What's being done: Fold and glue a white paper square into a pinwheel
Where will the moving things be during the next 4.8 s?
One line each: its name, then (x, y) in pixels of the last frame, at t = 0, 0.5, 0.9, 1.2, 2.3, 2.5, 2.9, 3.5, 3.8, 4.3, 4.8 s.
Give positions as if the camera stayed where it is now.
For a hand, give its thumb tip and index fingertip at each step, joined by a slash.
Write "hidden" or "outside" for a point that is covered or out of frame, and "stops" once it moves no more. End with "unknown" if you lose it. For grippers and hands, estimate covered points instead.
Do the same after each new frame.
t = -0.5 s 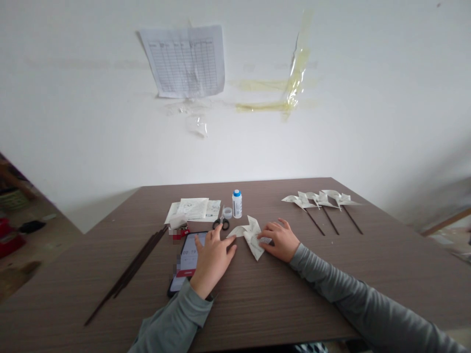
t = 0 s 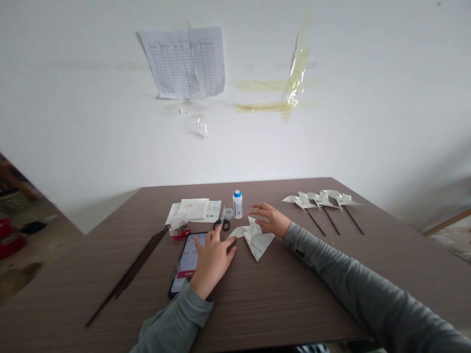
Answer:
white glue bottle with blue top: (238, 205) (238, 204) (242, 204) (253, 204) (270, 211) (273, 212) (277, 211) (261, 219) (258, 221) (262, 218) (262, 219)
right hand: (253, 222)/(245, 216) (241, 216)/(229, 209) (249, 215)/(236, 209) (257, 215)/(246, 208) (275, 213)/(265, 212) (278, 214)/(267, 211) (279, 216)/(270, 204) (250, 225)/(260, 227) (247, 226)/(260, 230) (251, 223)/(257, 225) (251, 224)/(257, 226)

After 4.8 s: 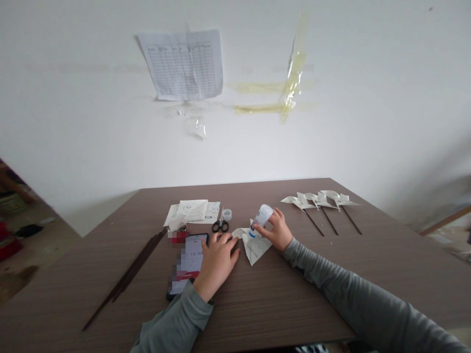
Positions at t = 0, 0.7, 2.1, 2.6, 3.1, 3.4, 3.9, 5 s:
white glue bottle with blue top: (261, 221) (270, 213) (267, 212) (267, 213) (265, 211) (257, 207) (242, 205) (237, 205)
right hand: (249, 226)/(256, 227) (260, 217)/(260, 212) (268, 217)/(260, 213) (265, 220)/(272, 212) (263, 219)/(265, 210) (256, 216)/(255, 208) (240, 213)/(242, 204) (256, 219)/(252, 215)

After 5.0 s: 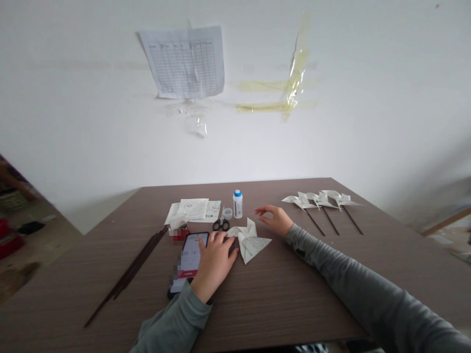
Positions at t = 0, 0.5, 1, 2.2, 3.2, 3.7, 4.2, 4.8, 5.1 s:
left hand: (231, 248)/(235, 239) (233, 250)/(238, 241) (234, 248)/(238, 240) (241, 248)/(239, 240) (240, 251)/(243, 234) (243, 250)/(245, 239) (244, 250)/(248, 233) stops
right hand: (257, 218)/(253, 213) (258, 243)/(256, 245) (251, 255)/(256, 247) (253, 249)/(252, 247) (258, 238)/(253, 240) stops

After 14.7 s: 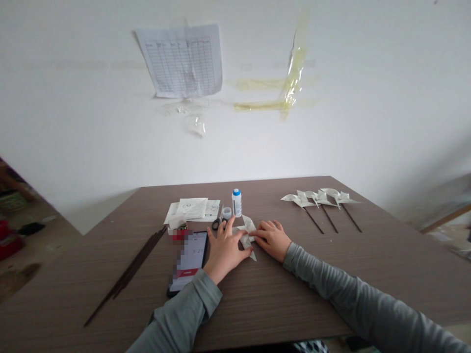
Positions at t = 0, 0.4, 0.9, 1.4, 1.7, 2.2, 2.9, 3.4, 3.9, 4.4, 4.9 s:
left hand: (245, 249)/(247, 234) (244, 249)/(247, 234) (244, 248)/(247, 233) (244, 248)/(247, 238) (244, 248)/(248, 236) (244, 249)/(248, 238) (243, 250)/(246, 233) (242, 245)/(243, 231) (236, 244)/(239, 231) (232, 243)/(236, 231) (230, 240)/(234, 232)

